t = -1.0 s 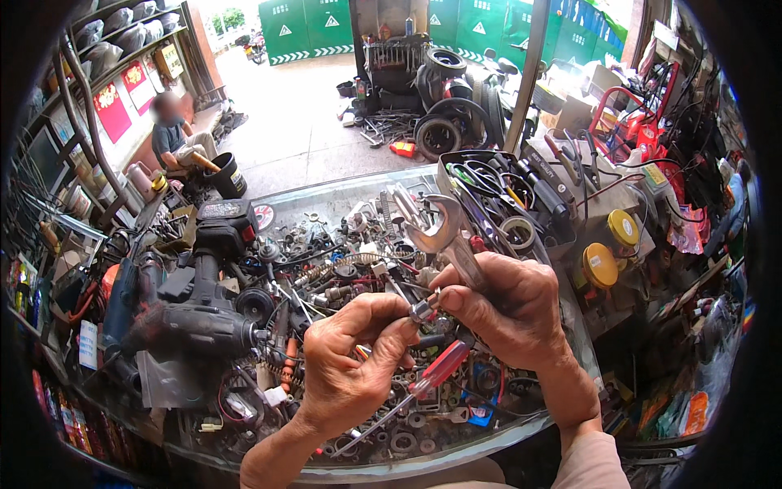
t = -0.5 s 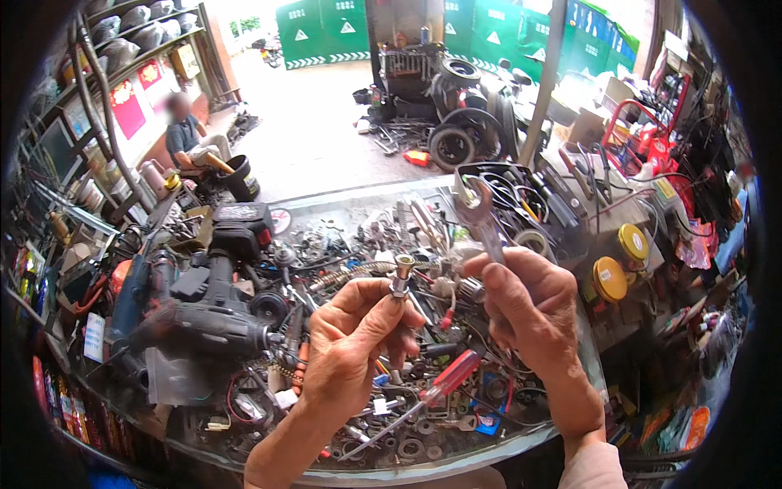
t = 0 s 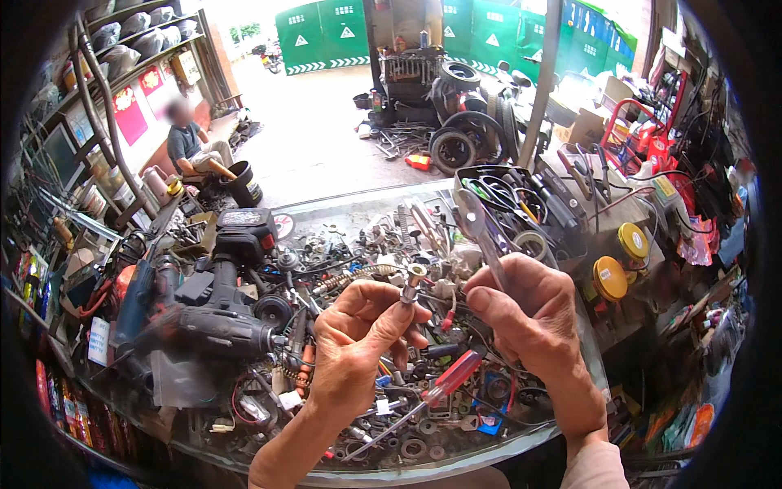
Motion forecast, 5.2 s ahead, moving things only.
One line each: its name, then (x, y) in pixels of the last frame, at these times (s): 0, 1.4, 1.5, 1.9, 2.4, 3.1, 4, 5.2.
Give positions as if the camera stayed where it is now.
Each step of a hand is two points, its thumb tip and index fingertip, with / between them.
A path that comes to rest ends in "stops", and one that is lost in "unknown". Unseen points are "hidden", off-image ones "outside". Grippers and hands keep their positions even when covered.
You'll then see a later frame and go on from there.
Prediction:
silver open-end wrench: (492, 259) (469, 307) (467, 298) (467, 297) (475, 287) (472, 291) (473, 289) (473, 272)
small metal bolt fitting with nut: (412, 285) (440, 321) (440, 313) (443, 320) (444, 315) (447, 311) (445, 315) (411, 283)
left hand: (403, 305)/(402, 300) (421, 327)/(426, 321) (422, 326)/(425, 312) (424, 331)/(417, 298) (429, 331)/(416, 291) (426, 327)/(423, 299) (431, 331)/(419, 292) (398, 301)/(413, 275)
right hand: (476, 295)/(471, 290) (439, 334)/(450, 324) (441, 329)/(450, 320) (441, 332)/(447, 321) (447, 325)/(450, 313) (447, 321)/(452, 309) (449, 322)/(452, 310) (475, 292)/(469, 273)

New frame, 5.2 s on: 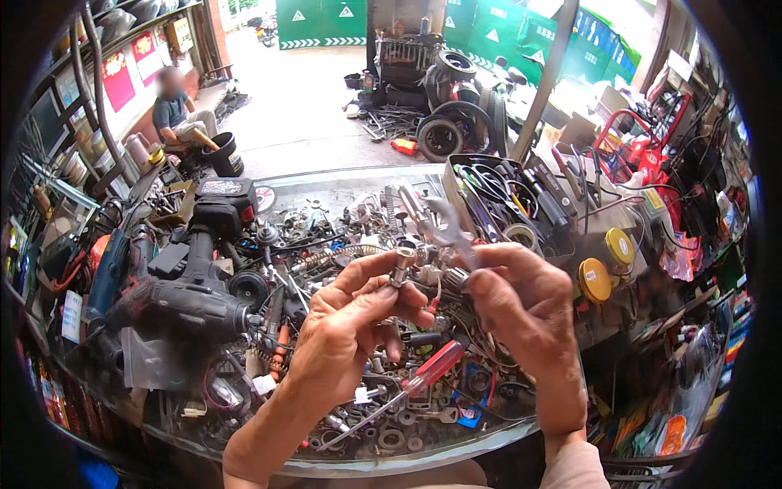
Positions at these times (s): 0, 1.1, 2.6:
silver open-end wrench: (470, 259) (432, 316) (470, 347)
small metal bolt fitting with nut: (402, 267) (376, 263) (436, 352)
left hand: (388, 285)/(404, 258) (354, 271)/(366, 251) (417, 370)/(416, 359)
right hand: (472, 281)/(465, 260) (441, 316)/(421, 335) (478, 351)/(470, 336)

